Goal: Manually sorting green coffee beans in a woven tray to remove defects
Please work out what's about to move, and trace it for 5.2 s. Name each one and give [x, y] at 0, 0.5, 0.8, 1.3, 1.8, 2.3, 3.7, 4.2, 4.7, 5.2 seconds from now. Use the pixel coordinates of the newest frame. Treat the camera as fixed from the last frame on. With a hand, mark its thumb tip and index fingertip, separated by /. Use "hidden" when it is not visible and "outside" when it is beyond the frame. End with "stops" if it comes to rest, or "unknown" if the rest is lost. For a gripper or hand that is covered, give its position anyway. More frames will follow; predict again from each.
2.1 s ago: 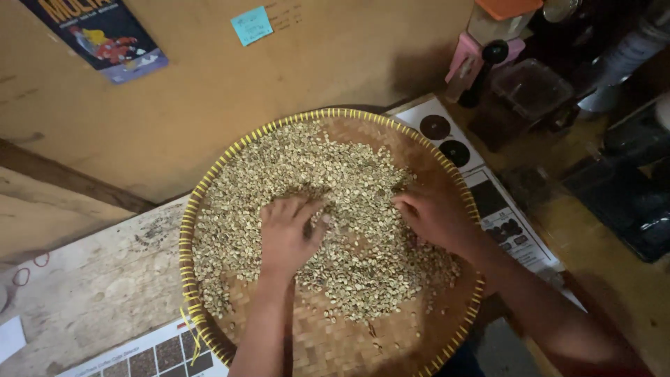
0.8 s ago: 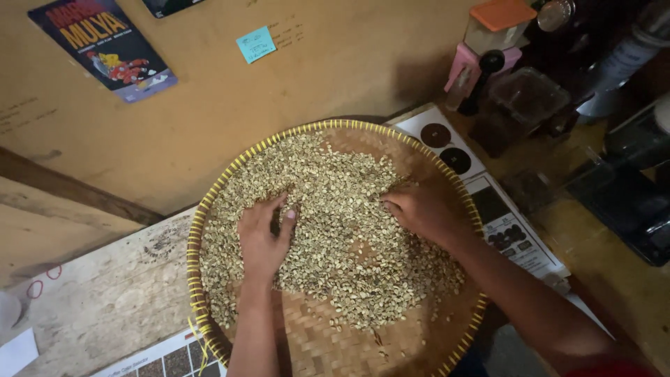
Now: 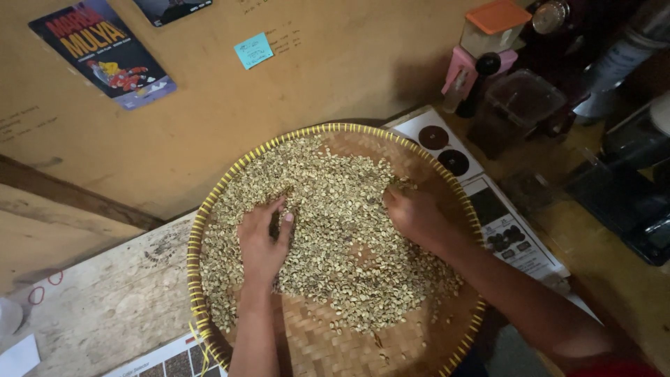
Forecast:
left hand: [291, 217]/[285, 199] [291, 218]/[285, 199] [291, 218]/[285, 199] [290, 216]/[283, 198] [289, 216]/[282, 198] [291, 217]/[284, 199] [288, 216]/[282, 198] [290, 219]/[285, 202] [288, 216]/[281, 198] [270, 209]/[263, 195]
right hand: [392, 203]/[390, 204] [396, 204]/[392, 207] [386, 202]/[388, 205] [370, 203]/[370, 201] [381, 199]/[374, 199] [377, 212]/[371, 206] [405, 188]/[402, 187] [571, 165]/[568, 151] [362, 250]/[366, 217] [324, 200]/[321, 176]

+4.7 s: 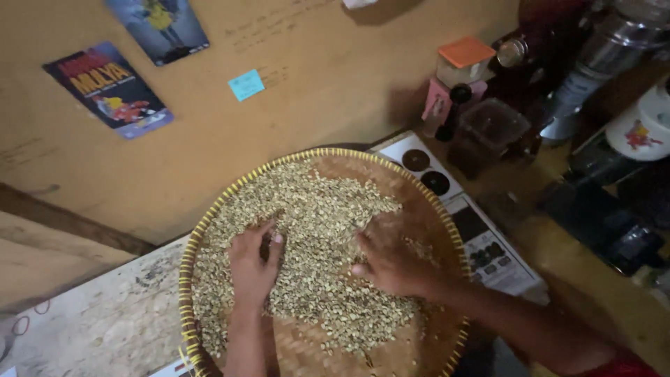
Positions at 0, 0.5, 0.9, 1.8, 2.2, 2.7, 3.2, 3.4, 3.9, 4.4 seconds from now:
left hand: [279, 236]/[272, 219] [262, 229]/[255, 216] [254, 228]/[250, 215] [303, 248]/[305, 236] [284, 236]/[283, 223] [257, 231]/[256, 220] [247, 228]/[248, 219] [243, 226]/[245, 218] [223, 232]/[227, 217] [261, 234]/[265, 227]
right hand: [352, 267]/[355, 235] [314, 220]/[311, 197] [285, 249]/[285, 231] [385, 298]/[392, 293] [387, 282]/[378, 277] [370, 230]/[361, 224] [300, 261]/[288, 249] [294, 223]/[288, 208] [236, 259]/[253, 255] [332, 314]/[312, 296]

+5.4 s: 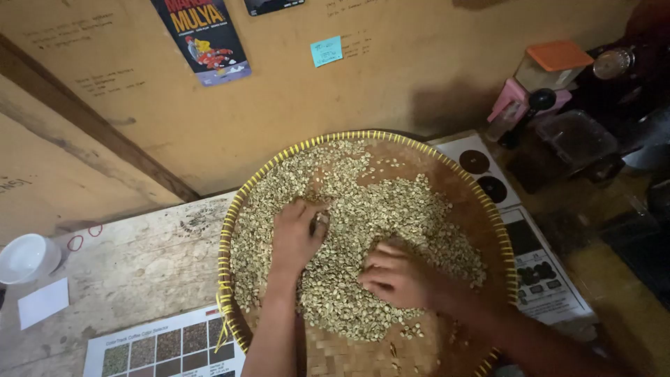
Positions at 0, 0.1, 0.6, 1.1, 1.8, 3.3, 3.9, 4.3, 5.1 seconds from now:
right hand: [362, 280]/[365, 279] [358, 286]/[359, 285] [360, 282]/[360, 279] [372, 286]/[373, 301] [355, 298]/[353, 298] [350, 293]/[345, 293] [363, 281]/[364, 290] [361, 289]/[370, 302] [362, 295]/[353, 297]

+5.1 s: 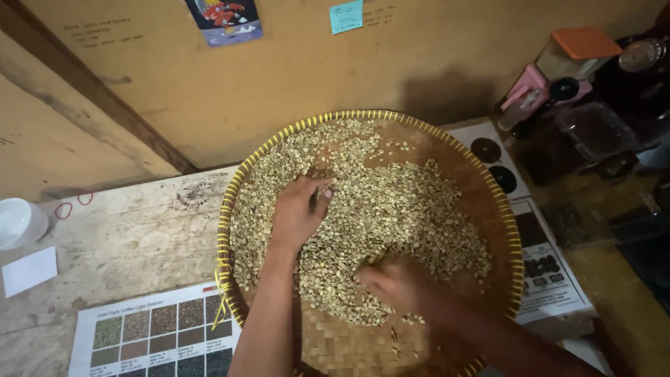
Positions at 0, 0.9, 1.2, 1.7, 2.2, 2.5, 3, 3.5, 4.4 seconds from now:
left hand: [329, 194]/[333, 181] [338, 202]/[336, 184] [354, 203]/[361, 188] [327, 190]/[328, 173] [342, 220]/[349, 211] [350, 207]/[355, 196] [350, 221]/[352, 213] [396, 237]/[398, 223] [375, 212]/[385, 202]
right hand: [367, 279]/[358, 281] [382, 257]/[373, 248] [357, 311]/[347, 295] [369, 268]/[363, 251] [383, 263]/[369, 249] [392, 246]/[384, 232] [410, 228]/[408, 214] [418, 221]/[412, 213] [417, 219]/[411, 208]

